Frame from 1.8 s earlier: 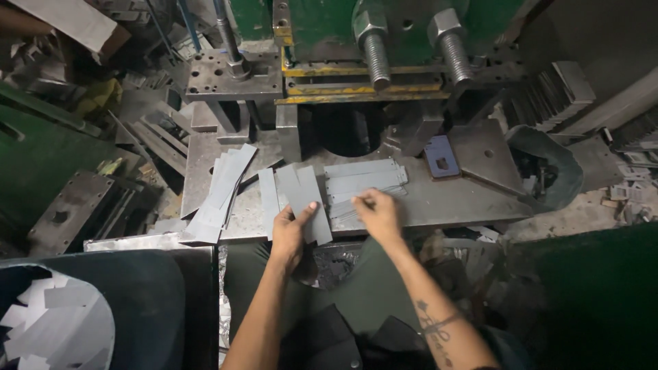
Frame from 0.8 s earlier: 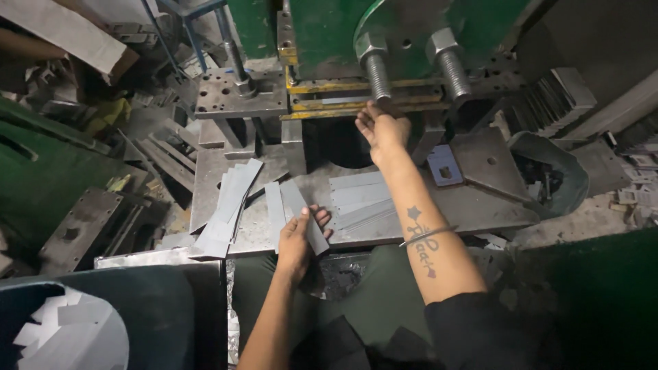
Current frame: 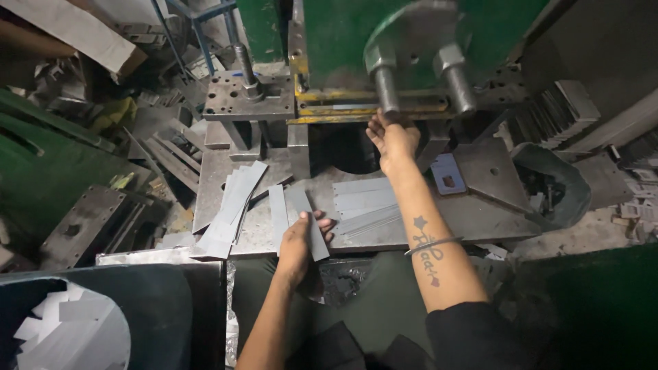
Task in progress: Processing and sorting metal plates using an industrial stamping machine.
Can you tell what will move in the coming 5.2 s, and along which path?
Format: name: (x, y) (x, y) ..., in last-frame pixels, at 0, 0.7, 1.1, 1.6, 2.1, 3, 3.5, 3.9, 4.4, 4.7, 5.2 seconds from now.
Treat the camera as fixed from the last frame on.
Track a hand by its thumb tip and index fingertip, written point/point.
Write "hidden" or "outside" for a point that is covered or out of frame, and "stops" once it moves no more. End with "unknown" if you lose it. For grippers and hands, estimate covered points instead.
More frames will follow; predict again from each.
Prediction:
grey metal plate: (360, 107) (384, 166) (383, 228) (369, 231) (369, 231) (369, 231) (369, 231) (369, 231) hidden hidden hidden
grey metal plate: (306, 219) (308, 223) (314, 223) (318, 228) (373, 143) (356, 109) (357, 118) (359, 126) (381, 236) (371, 238) (371, 238)
grey metal plate: (278, 218) (278, 218) (278, 218) (278, 218) (278, 218) (278, 218) (278, 218) (278, 218) (275, 213) (279, 212) (342, 206)
left hand: (302, 212)/(318, 214) (302, 215)/(303, 212) (302, 214)/(305, 210) (306, 212)/(311, 208) (293, 209)/(315, 211) (299, 211)/(317, 215) (299, 212)/(317, 215) (303, 213)/(318, 215) (313, 248)/(293, 228) (286, 255)/(292, 231) (298, 230)/(288, 225)
right hand: (380, 112)/(390, 114) (393, 171)/(397, 174) (387, 231)/(389, 232) (328, 219)/(329, 217) (379, 145)/(385, 150) (377, 111)/(385, 115) (376, 112)/(386, 116) (380, 126)/(384, 128) (388, 236)/(390, 235) (389, 221)/(387, 234) (330, 214)/(332, 213)

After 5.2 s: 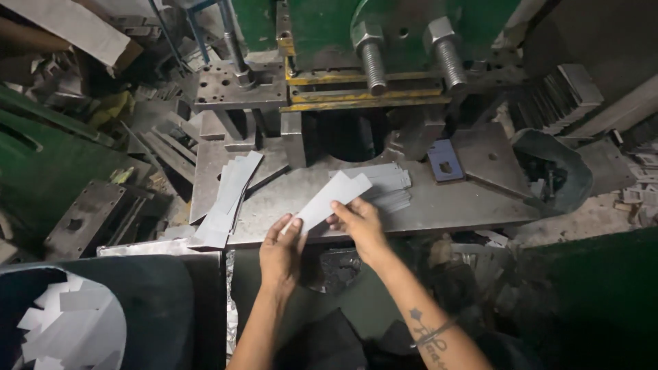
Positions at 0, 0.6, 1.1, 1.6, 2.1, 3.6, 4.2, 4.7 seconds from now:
grey metal plate: (343, 195) (363, 105) (356, 100) (367, 116) (379, 133) (372, 219) stops
grey metal plate: (319, 203) (306, 207) (305, 208) (305, 205) (305, 204) (346, 105) (358, 98) (358, 97)
left hand: (300, 219)/(290, 215) (283, 215)/(276, 213) (282, 216)/(275, 214) (284, 213)/(277, 211) (278, 211)/(275, 211) (295, 200)/(299, 198) (290, 204)/(294, 202) (290, 207)/(292, 204)
right hand: (332, 203)/(333, 203) (375, 108)/(377, 108) (375, 103)/(379, 105) (380, 102)/(388, 103) (382, 134)/(384, 136) (353, 145)/(352, 147) (367, 102)/(363, 104) (371, 100)/(374, 108)

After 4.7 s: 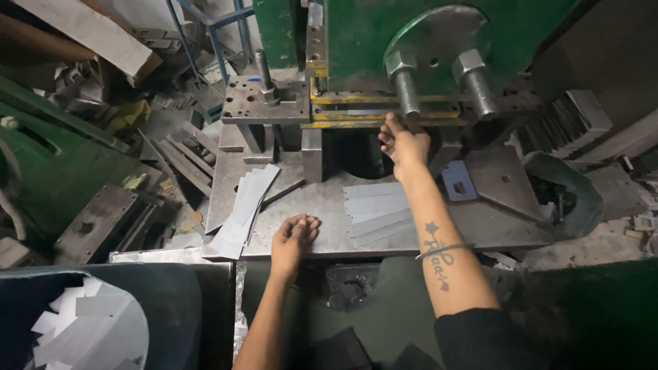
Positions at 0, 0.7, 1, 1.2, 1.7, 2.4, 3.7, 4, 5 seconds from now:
grey metal plate: (375, 112) (387, 142) (392, 156) (396, 165) (393, 229) hidden hidden hidden hidden
stack of punched metal plates: (377, 211) (377, 211) (377, 211) (377, 211) (377, 211) (416, 196) (408, 214) (402, 220) (403, 202)
left hand: (302, 220)/(305, 216) (302, 220)/(304, 216) (302, 221)/(305, 217) (305, 219)/(307, 215) (308, 220)/(310, 216) (398, 245)/(393, 184) (394, 236)/(377, 188) (372, 228)/(373, 198) (372, 213)/(373, 178)
right hand: (389, 115)/(391, 123) (394, 120)/(394, 123) (398, 118)/(399, 120) (397, 170)/(401, 175) (397, 232)/(400, 233) (435, 280)/(428, 277) (393, 233)/(404, 194) (398, 226)/(400, 201) (399, 211)/(407, 174)

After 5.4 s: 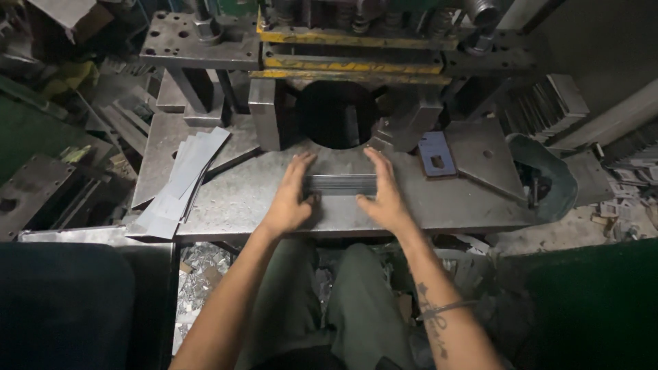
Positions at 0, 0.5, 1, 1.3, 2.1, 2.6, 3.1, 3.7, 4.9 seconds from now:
stack of punched metal plates: (341, 185) (344, 180) (346, 202) (348, 201) (348, 206) (347, 210) (343, 202) stops
left hand: (317, 201)/(317, 154) (315, 201)/(314, 153) (323, 202)/(320, 164) (336, 229)/(331, 176) (329, 220)/(330, 189) (325, 216)/(328, 193) (324, 198)/(325, 180) (327, 217)/(329, 198) (316, 209)/(311, 182)
right hand: (358, 200)/(366, 150) (361, 200)/(370, 151) (365, 198)/(377, 166) (368, 195)/(364, 175) (364, 218)/(360, 191) (362, 216)/(359, 192) (364, 198)/(358, 180) (361, 211)/(359, 189) (366, 210)/(369, 179)

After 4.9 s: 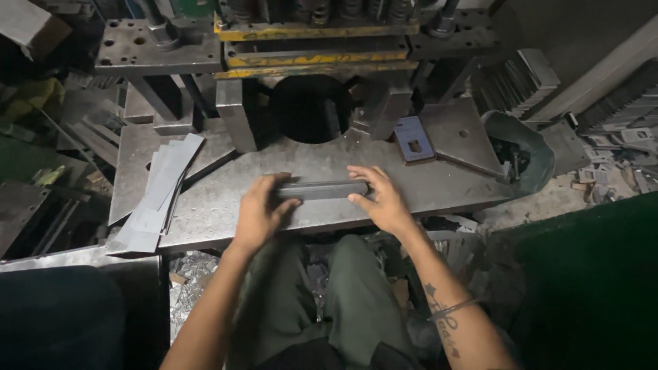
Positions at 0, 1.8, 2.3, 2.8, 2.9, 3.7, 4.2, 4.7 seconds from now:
stack of punched metal plates: (322, 191) outside outside hidden hidden hidden hidden hidden
right hand: (348, 199)/(348, 168) outside outside outside outside outside outside outside

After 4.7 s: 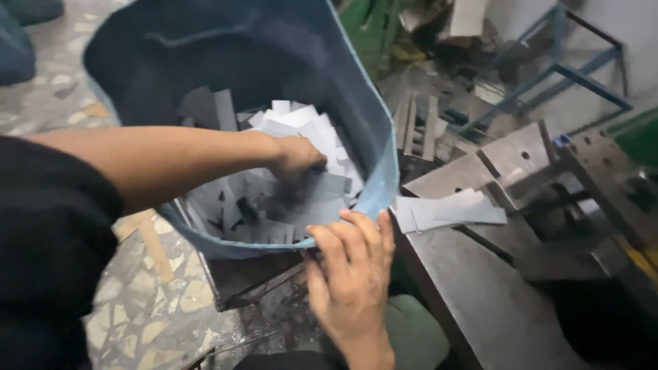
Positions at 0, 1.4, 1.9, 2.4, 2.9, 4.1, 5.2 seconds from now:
bunch of blank metal plates: (303, 185) (427, 91) outside outside outside outside outside
left hand: (293, 190)/(317, 169) (375, 91)/(416, 86) outside outside outside outside outside
right hand: (309, 256)/(310, 228) (378, 361)/(399, 336) outside outside outside outside outside

